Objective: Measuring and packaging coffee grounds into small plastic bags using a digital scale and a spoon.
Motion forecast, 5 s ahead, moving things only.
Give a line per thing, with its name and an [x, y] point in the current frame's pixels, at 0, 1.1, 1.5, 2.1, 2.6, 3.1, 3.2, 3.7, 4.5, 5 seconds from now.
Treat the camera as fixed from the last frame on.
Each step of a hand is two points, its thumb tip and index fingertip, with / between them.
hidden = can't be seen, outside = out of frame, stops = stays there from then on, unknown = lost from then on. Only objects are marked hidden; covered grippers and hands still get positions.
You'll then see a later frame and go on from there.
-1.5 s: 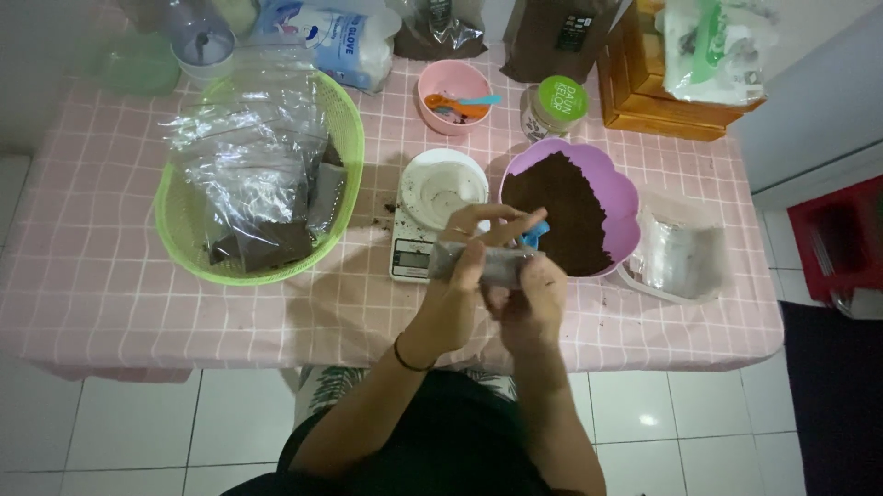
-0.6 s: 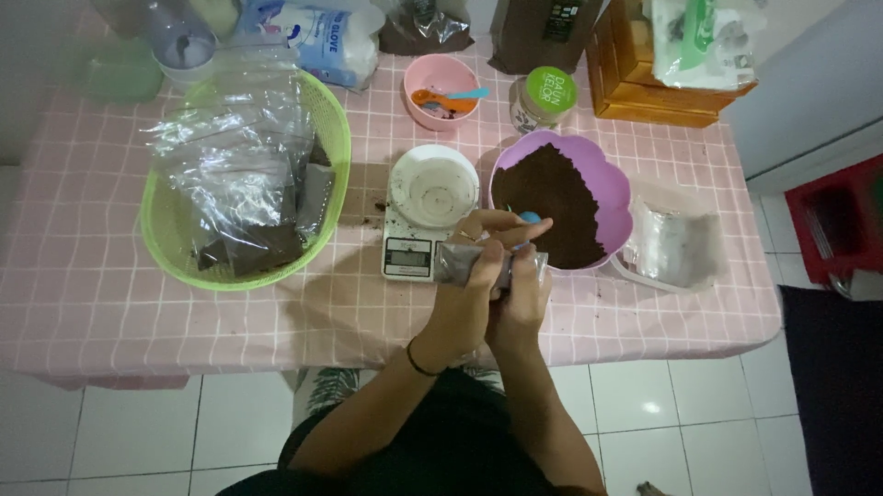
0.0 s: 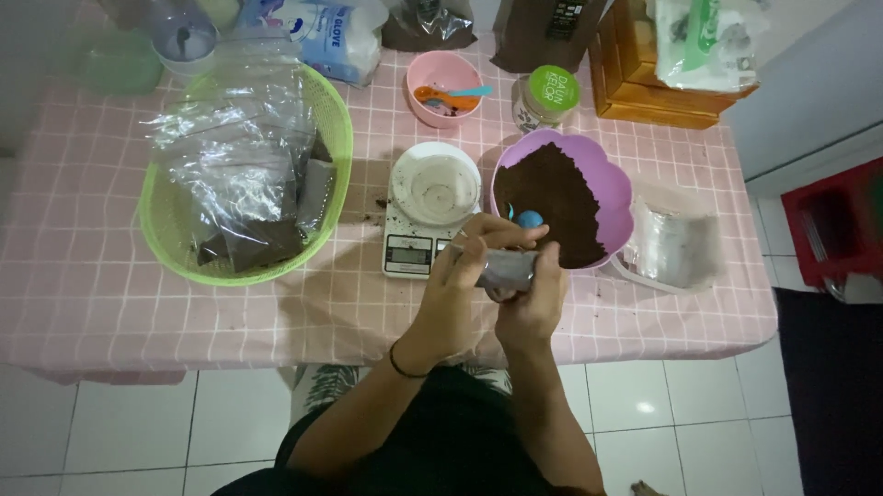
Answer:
small plastic bag of coffee grounds: [499, 267] [495, 268] [526, 277] [518, 273] [498, 269] [386, 213] [357, 212] [311, 188] stops
left hand: [473, 232]/[533, 228] [486, 226]/[522, 224] [500, 234]/[536, 231] [509, 260]/[540, 237] [505, 258]/[519, 220] [378, 214]/[375, 207] [354, 220]/[347, 204] [300, 223]/[301, 203] [312, 204]/[296, 180] [304, 189]/[297, 160]
right hand: [558, 249]/[510, 272] [568, 256]/[522, 264] [509, 256]/[497, 261] [531, 259]/[497, 263] [532, 254]/[498, 264] [425, 181]/[424, 212] [388, 172]/[394, 184] [320, 161]/[324, 160] [311, 163]/[299, 148] [309, 163]/[306, 158]

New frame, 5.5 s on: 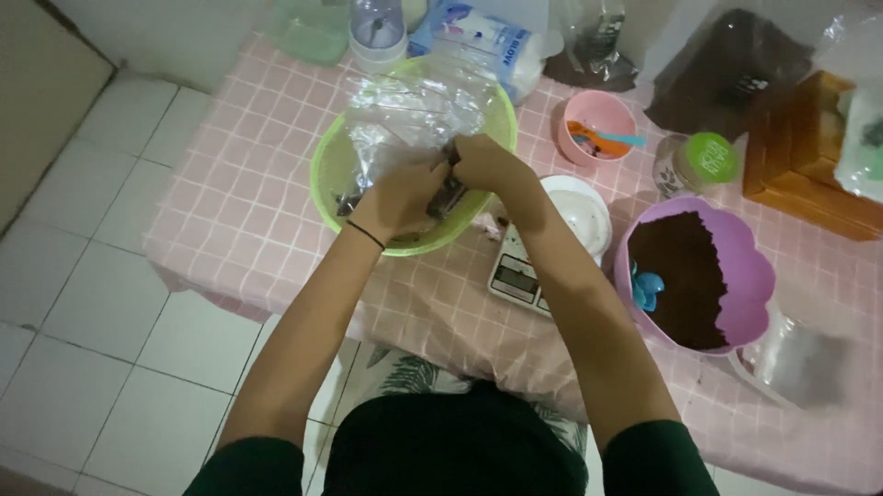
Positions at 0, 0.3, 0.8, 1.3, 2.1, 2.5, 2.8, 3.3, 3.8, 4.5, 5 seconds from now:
blue measuring scoop: [648, 287] [648, 287] [648, 287] [648, 287] [648, 287] [648, 287] [650, 277] [652, 276] [662, 248] [659, 248] [659, 262]
teal plastic spoon: [636, 288] [636, 288] [636, 288] [636, 288] [636, 288] [636, 288] [636, 288] [636, 288] [671, 293] [700, 288] [725, 285]
left hand: [433, 218]/[446, 170] [437, 190]/[432, 157] [432, 206]/[438, 166] [436, 223]/[442, 174] [498, 208]/[522, 198] [624, 303]/[652, 280] [650, 292]/[661, 280] [672, 286]/[670, 273] [679, 250]/[675, 244] [672, 248]/[658, 248] [668, 252]/[648, 259]
right hand: [460, 167]/[458, 160] [470, 158]/[458, 159] [467, 163]/[458, 159] [460, 199]/[460, 156] [565, 233]/[581, 209] [672, 310]/[675, 278] [663, 304]/[666, 288] [675, 303]/[682, 275] [709, 313]/[710, 311] [694, 300]/[701, 303] [730, 310]/[735, 310]

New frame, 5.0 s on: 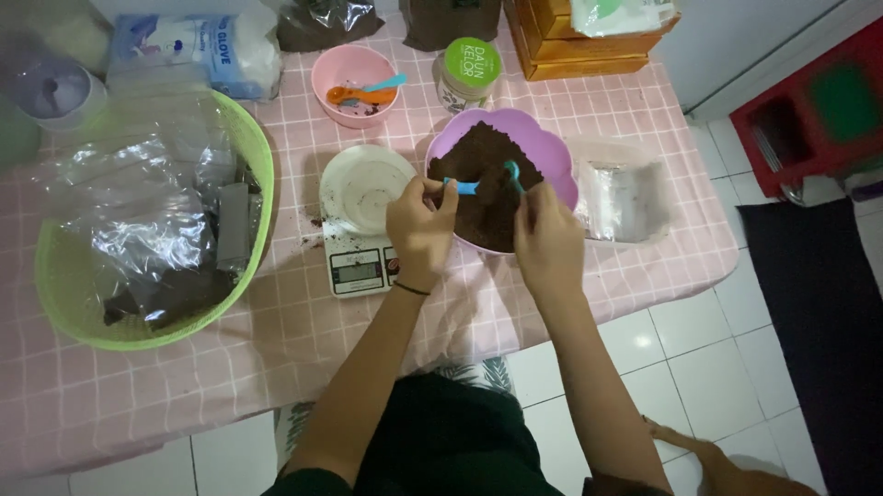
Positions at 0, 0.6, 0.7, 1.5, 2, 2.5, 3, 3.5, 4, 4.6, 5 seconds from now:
teal plastic spoon: [517, 183] [529, 209] [527, 208] [511, 214] [503, 215] [509, 209] [517, 203] [512, 202] [514, 203] [521, 232] [525, 227]
left hand: [453, 181]/[445, 194] [442, 190]/[442, 204] [441, 191]/[440, 204] [443, 196]/[442, 209] [445, 197]/[444, 211] [452, 198]/[450, 211] [440, 196]/[441, 208] [438, 192]/[439, 209] [441, 195]/[440, 210] [431, 196]/[430, 209] [431, 198]/[431, 208]
right hand: [525, 206]/[527, 204] [546, 249]/[544, 247] [543, 247]/[542, 246] [519, 246]/[518, 247] [512, 251]/[512, 252] [519, 245]/[517, 243] [541, 237]/[542, 235] [540, 238]/[541, 238] [543, 239]/[544, 239] [536, 245]/[537, 245] [545, 241]/[545, 240]

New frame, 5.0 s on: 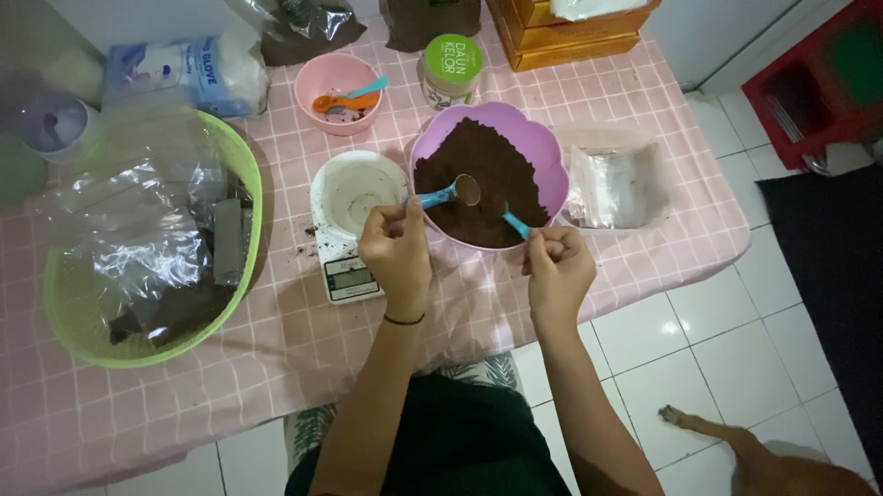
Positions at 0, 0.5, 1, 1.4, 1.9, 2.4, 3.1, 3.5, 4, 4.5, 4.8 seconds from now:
blue measuring scoop: [448, 194] [456, 203] [452, 203] [448, 200] [451, 196] [453, 196] [464, 203] [456, 198] [440, 188] [448, 190] [450, 195]
teal plastic spoon: [515, 222] [504, 205] [474, 216] [473, 221] [493, 208] [498, 207] [507, 201] [488, 208] stops
left hand: [413, 200]/[414, 210] [425, 206]/[423, 215] [421, 206]/[420, 215] [413, 203]/[415, 214] [410, 205]/[413, 216] [413, 203]/[417, 217] [425, 205]/[425, 218] [415, 205]/[419, 219] [393, 198]/[399, 214] [406, 196]/[409, 212] [411, 197]/[413, 216]
right hand: [533, 235]/[533, 234] [510, 241]/[511, 239] [492, 247]/[496, 246] [494, 253]/[495, 249] [523, 242]/[523, 240] [529, 232]/[531, 235] [528, 232]/[532, 234] [508, 239]/[513, 239] [510, 243]/[517, 240] [523, 235]/[525, 238] [523, 237]/[527, 239]

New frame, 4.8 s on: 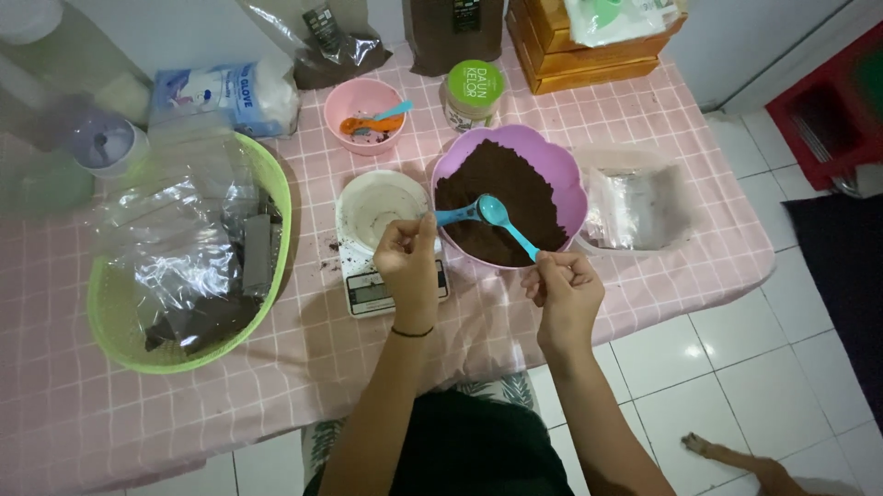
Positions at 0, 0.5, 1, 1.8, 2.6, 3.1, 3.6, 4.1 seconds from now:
blue measuring scoop: [469, 212] [471, 211] [475, 215] [469, 213] [465, 214] [466, 218] [463, 218] [419, 209]
teal plastic spoon: [510, 229] [514, 226] [524, 225] [514, 228] [512, 230] [501, 235] [500, 239] [532, 225]
left hand: [432, 214]/[433, 232] [431, 217]/[433, 235] [435, 221]/[437, 236] [426, 220]/[430, 235] [423, 221]/[427, 236] [424, 222]/[429, 239] [417, 225]/[423, 241] [377, 223]/[380, 241]
right hand: [541, 255]/[544, 256] [545, 252]/[548, 255] [554, 253]/[558, 258] [548, 257]/[550, 261] [551, 257]/[556, 262] [533, 263]/[536, 264] [523, 270]/[527, 273] [546, 265]/[551, 271]

